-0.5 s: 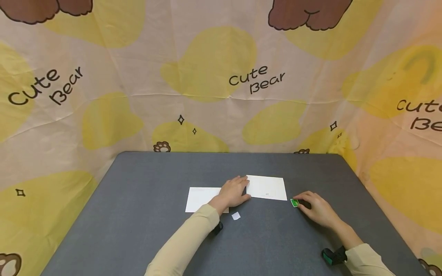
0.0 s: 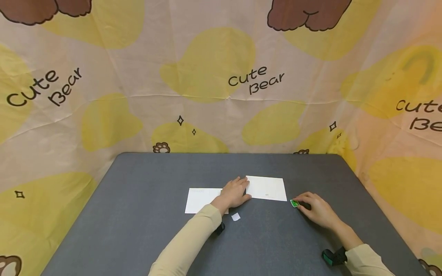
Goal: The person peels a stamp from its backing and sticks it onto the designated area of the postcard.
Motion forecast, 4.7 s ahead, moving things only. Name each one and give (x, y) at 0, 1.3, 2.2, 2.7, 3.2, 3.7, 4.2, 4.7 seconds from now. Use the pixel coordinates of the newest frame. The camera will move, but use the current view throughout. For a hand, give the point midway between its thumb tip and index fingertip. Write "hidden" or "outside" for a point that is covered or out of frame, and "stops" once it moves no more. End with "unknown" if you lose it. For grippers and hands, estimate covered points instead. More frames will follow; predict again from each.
green postage stamp: (294, 203) (296, 197) (284, 193) (269, 194) (253, 198) (243, 199) (240, 195) (239, 199)
small white stamp backing paper: hidden (296, 197) (284, 193) (269, 194) (253, 198) (243, 199) (240, 195) (239, 199)
left hand: (248, 189) (247, 190) (250, 195) (247, 197) (244, 201) (237, 203) (232, 199) (236, 200)
right hand: (294, 204) (295, 198) (284, 193) (268, 194) (253, 196) (243, 197) (245, 194) (239, 201)

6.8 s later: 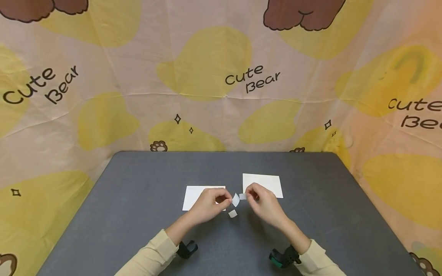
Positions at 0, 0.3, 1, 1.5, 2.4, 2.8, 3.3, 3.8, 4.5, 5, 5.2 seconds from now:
green postage stamp: (235, 200) (235, 200) (234, 197) (235, 196) (239, 196) (240, 197) (241, 196) (241, 193) (241, 194) (245, 194) (246, 196)
small white stamp backing paper: (242, 196) (246, 195) (255, 207) stops
left hand: (229, 202) (228, 202) (226, 200) (228, 198) (231, 198) (233, 199) (234, 197) (232, 196) (233, 197) (237, 198) (239, 200)
right hand: (245, 196) (249, 195) (257, 206) (258, 207) (241, 190) (240, 193) (243, 195) (244, 194) (243, 192) (247, 191) (248, 192)

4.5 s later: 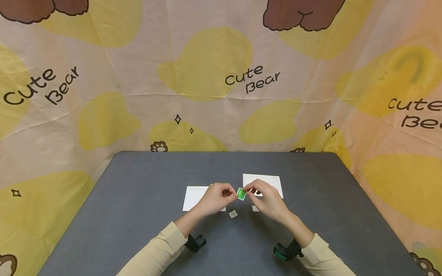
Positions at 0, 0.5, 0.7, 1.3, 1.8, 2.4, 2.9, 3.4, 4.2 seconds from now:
green postage stamp: (241, 194) (245, 194) (246, 196) (249, 197) (257, 193) (271, 187) (278, 183) (279, 180) (277, 179)
left hand: (233, 198) (237, 198) (240, 200) (243, 202) (244, 199) (241, 189) (242, 184) stops
right hand: (244, 193) (247, 192) (248, 192) (250, 194) (257, 191) (272, 186) (280, 182) (281, 179) (278, 178)

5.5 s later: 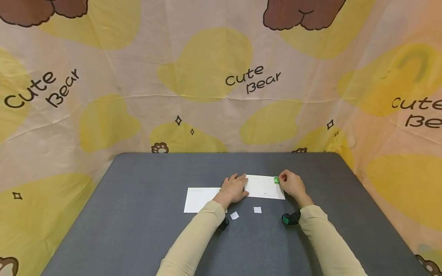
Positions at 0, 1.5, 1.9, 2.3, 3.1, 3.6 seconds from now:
right hand: (279, 180) (278, 179) (280, 177) (275, 183) (271, 186) (272, 186)

